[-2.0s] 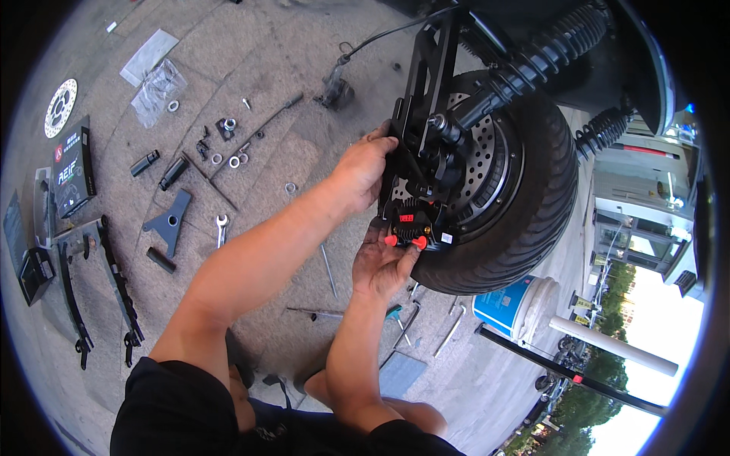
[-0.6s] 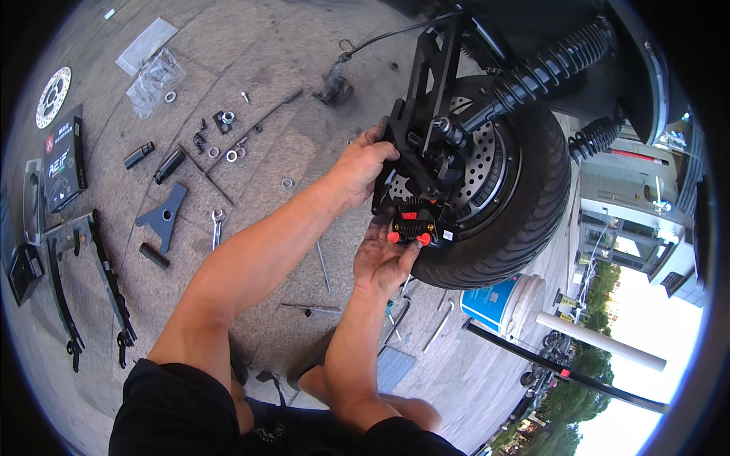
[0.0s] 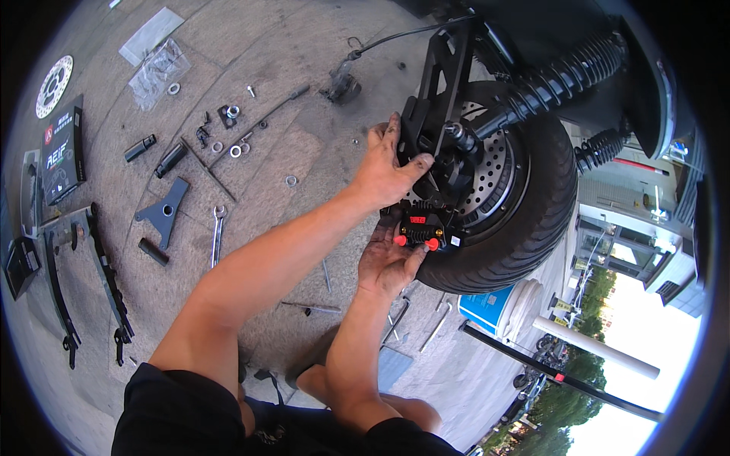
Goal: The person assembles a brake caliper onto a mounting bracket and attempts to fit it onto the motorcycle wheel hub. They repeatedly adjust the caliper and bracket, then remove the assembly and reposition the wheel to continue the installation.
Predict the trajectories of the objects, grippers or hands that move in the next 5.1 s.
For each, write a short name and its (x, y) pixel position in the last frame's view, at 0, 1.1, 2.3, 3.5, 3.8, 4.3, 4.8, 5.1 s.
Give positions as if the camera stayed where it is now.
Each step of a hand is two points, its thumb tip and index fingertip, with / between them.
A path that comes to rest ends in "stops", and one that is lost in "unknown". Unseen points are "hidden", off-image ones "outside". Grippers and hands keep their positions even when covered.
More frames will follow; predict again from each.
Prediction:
black brake caliper with red caps: (425, 226) (428, 228) (423, 226) (417, 220) (411, 217) (399, 207) (393, 201) (402, 203)
left hand: (431, 159)/(393, 115) (448, 163)/(414, 122) (451, 151)/(428, 139) (446, 162)/(417, 143) (443, 154)/(416, 146) (425, 137)/(404, 143) (428, 132)/(403, 123) (435, 140)/(397, 121)
right hand: (428, 250)/(423, 216) (429, 252)/(422, 218) (429, 246)/(418, 216) (427, 239)/(416, 214) (423, 237)/(411, 213) (405, 224)/(400, 205) stops

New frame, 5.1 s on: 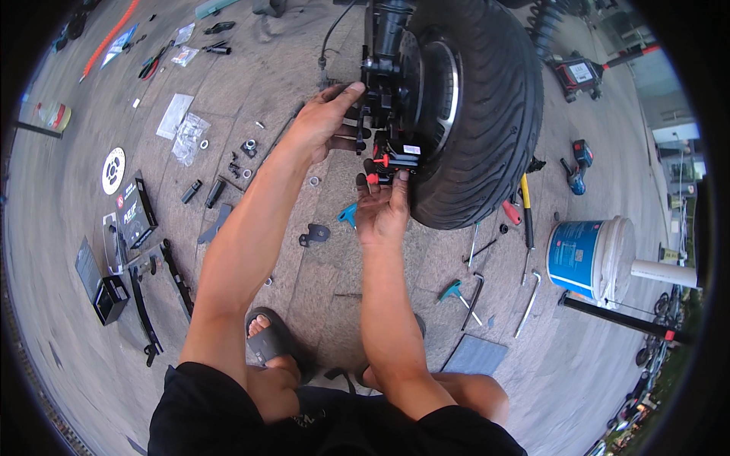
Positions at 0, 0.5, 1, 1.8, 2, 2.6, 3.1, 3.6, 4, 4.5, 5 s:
black brake caliper with red caps: (394, 158) (400, 156) (407, 155) (418, 156) (420, 158) (419, 159) (420, 160) (416, 162) (413, 162) (409, 163) (399, 159)
black forked caliper mounting bracket: (363, 105) (365, 109) (378, 115) (378, 107) (379, 106) (381, 115) (380, 119) (373, 116) (370, 120) (367, 115) (365, 108)
left hand: (365, 84)/(351, 90) (373, 88)/(371, 94) (378, 92)/(367, 89) (389, 101)/(375, 92) (389, 99)/(371, 89) (387, 93)/(379, 89) (387, 93)/(379, 88) (378, 87)/(375, 83) (379, 88)/(375, 86) (378, 93)/(370, 91) (369, 92)/(368, 92)
right hand: (404, 173)/(394, 159) (416, 172)/(402, 155) (420, 171)/(407, 155) (424, 174)/(414, 153) (425, 175)/(414, 153) (422, 176)/(413, 156) (424, 177)/(413, 157) (424, 178)/(411, 161) (423, 178)/(409, 162) (421, 179)/(404, 163) (408, 176)/(396, 163)

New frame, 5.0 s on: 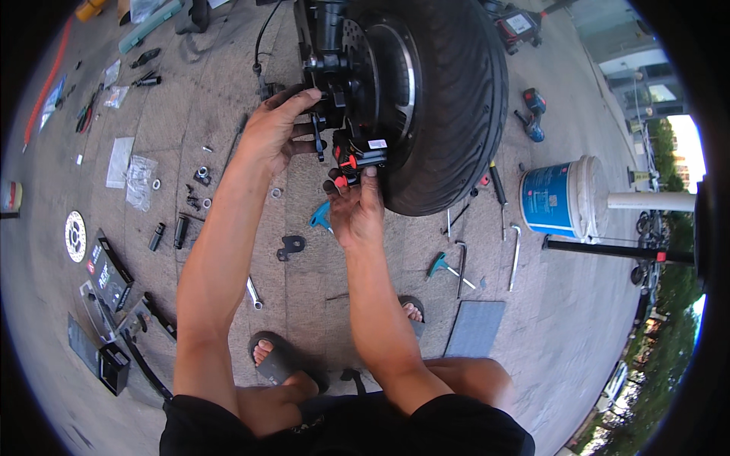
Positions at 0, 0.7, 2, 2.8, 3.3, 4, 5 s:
black brake caliper with red caps: (359, 153) (360, 156) (346, 159) (346, 159) (344, 160) (343, 160) (358, 157)
black forked caliper mounting bracket: (315, 109) (303, 109) (328, 99) (333, 99) (335, 99) (330, 103) (272, 115)
left hand: (317, 92)/(314, 92) (297, 86)/(306, 93) (326, 112)/(316, 89) (331, 115)/(321, 88) (337, 116)/(324, 90) (327, 120)/(321, 92) (279, 128)/(277, 124)
right hand: (374, 168)/(357, 157) (356, 165)/(348, 155) (391, 160)/(367, 147) (395, 162)/(369, 145) (393, 163)/(369, 146) (393, 167)/(368, 149) (369, 167)/(352, 156)

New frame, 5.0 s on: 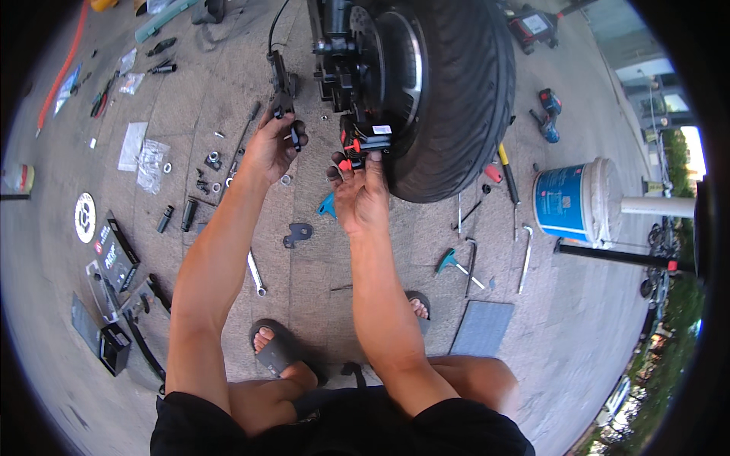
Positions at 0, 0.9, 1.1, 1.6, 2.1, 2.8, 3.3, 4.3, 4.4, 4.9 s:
black brake caliper with red caps: (364, 139) (360, 142) (362, 148) (362, 155) (299, 248) (312, 282) stops
black forked caliper mounting bracket: (283, 100) (272, 105) (264, 106) (251, 102) (235, 102) (264, 110) (294, 128) (358, 160) stops
left hand: (289, 114)/(288, 110) (276, 128)/(279, 129) (269, 125)/(271, 127) (259, 118)/(266, 109) (237, 115)/(249, 103) (270, 137)/(279, 119) (297, 156)/(315, 139) (357, 160)/(356, 156) (374, 166)/(370, 159) (383, 166)/(375, 144)
right hand: (377, 153)/(360, 143) (365, 151)/(353, 141) (369, 161)/(357, 147) (369, 176)/(361, 148) (306, 249)/(310, 232) (324, 292)/(325, 266) (329, 228)/(334, 218) (369, 200)/(373, 189) (365, 201)/(371, 189) (357, 197)/(370, 169)

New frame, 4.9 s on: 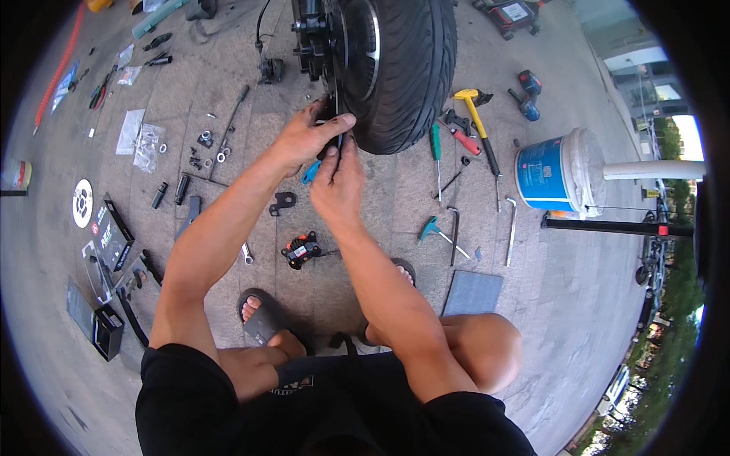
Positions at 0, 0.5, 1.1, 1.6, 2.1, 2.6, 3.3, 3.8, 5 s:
black forked caliper mounting bracket: (334, 121) (333, 107) (328, 118) (330, 126) (338, 122) (340, 116) (331, 123) (328, 120) (331, 147)
left hand: (353, 120)/(349, 107) (342, 117)/(333, 99) (325, 102)/(332, 108) (338, 119)/(323, 102) (332, 105)/(334, 101) (325, 100)/(334, 96) (314, 104)/(323, 105) (311, 107)/(321, 106) (316, 74)/(312, 76)
right hand: (331, 149)/(343, 126) (328, 147)/(337, 123) (327, 142)/(335, 121) (327, 147)/(328, 131) (336, 145)/(337, 129) (341, 143)/(342, 128) (328, 141)/(333, 125) (334, 144)/(336, 127) (337, 168)/(338, 156)

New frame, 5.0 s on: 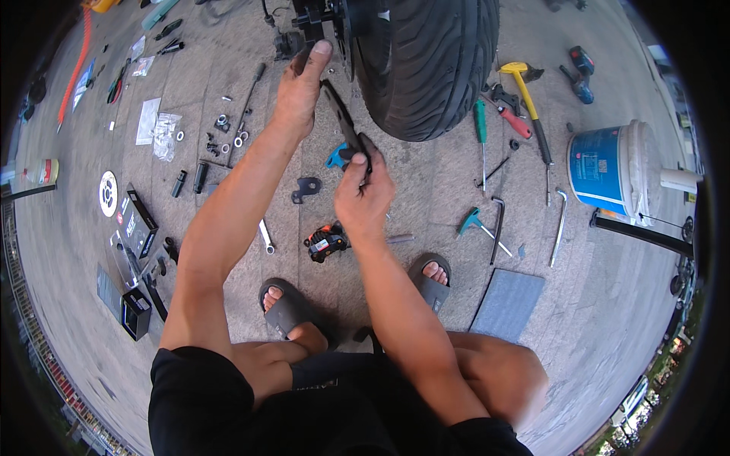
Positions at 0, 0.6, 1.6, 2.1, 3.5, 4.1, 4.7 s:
black forked caliper mounting bracket: (349, 131) (344, 151) (342, 145) (345, 144) (347, 195) stops
left hand: (323, 45)/(325, 48) (278, 35)/(293, 43) (281, 23)/(296, 39) (283, 20)/(287, 36) unknown
right hand: (356, 157)/(359, 141) (347, 171)/(349, 157) (349, 166)/(349, 152) (355, 169)/(354, 155) (368, 217)/(359, 210) (433, 113)/(430, 115) (490, 44)/(479, 51)

